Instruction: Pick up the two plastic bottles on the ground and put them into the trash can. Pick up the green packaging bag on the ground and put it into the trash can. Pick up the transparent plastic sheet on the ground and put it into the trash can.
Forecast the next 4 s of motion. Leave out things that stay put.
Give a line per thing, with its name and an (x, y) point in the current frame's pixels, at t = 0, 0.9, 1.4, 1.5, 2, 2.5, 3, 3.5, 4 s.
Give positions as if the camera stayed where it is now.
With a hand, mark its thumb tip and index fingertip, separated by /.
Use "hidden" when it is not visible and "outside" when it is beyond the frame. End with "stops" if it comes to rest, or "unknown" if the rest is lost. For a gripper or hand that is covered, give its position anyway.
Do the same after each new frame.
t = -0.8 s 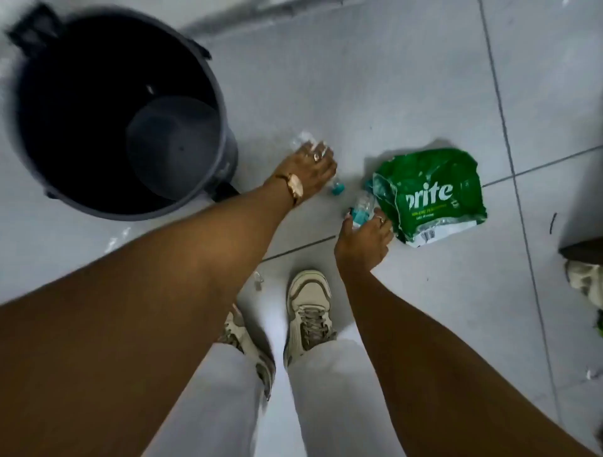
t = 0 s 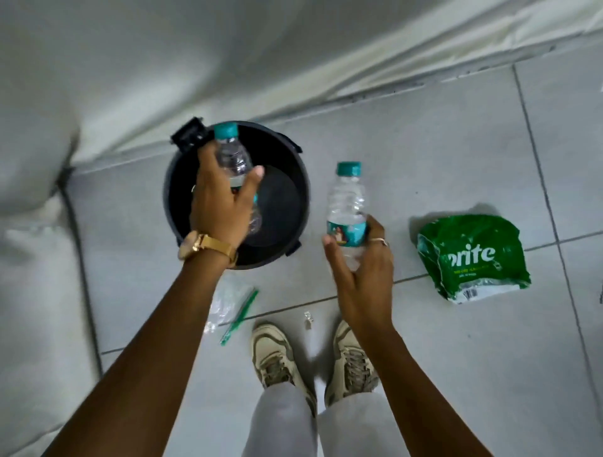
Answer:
clear plastic bottle with teal cap: (237, 179) (238, 201) (238, 201) (238, 201) hidden hidden hidden hidden hidden
clear plastic bottle with teal cap: (347, 219) (300, 217) (278, 217) (278, 217) hidden hidden hidden hidden hidden
green Sprite packaging bag: (473, 257) (473, 257) (461, 239) (441, 215) (231, 186) (233, 197) (207, 210) stops
transparent plastic bag with green zip strip: (227, 309) (227, 309) (227, 309) (227, 309) (227, 309) (227, 309) (193, 314) (203, 312) (221, 193)
left hand: (259, 162)/(223, 142) (325, 187)/(316, 136) (376, 236)/(396, 197) (379, 233)/(410, 178) (207, 255)/(203, 228) (234, 235)/(232, 208) (214, 317)/(188, 288) (203, 303)/(199, 301) (229, 198)/(213, 181)
right hand: (329, 234)/(351, 215) (402, 242)/(445, 233) (449, 265)/(446, 253) (450, 250)/(440, 224) (263, 230)/(244, 203) (266, 231)/(267, 217) (223, 318)/(214, 305) (222, 313)/(220, 283) (249, 230)/(250, 207)

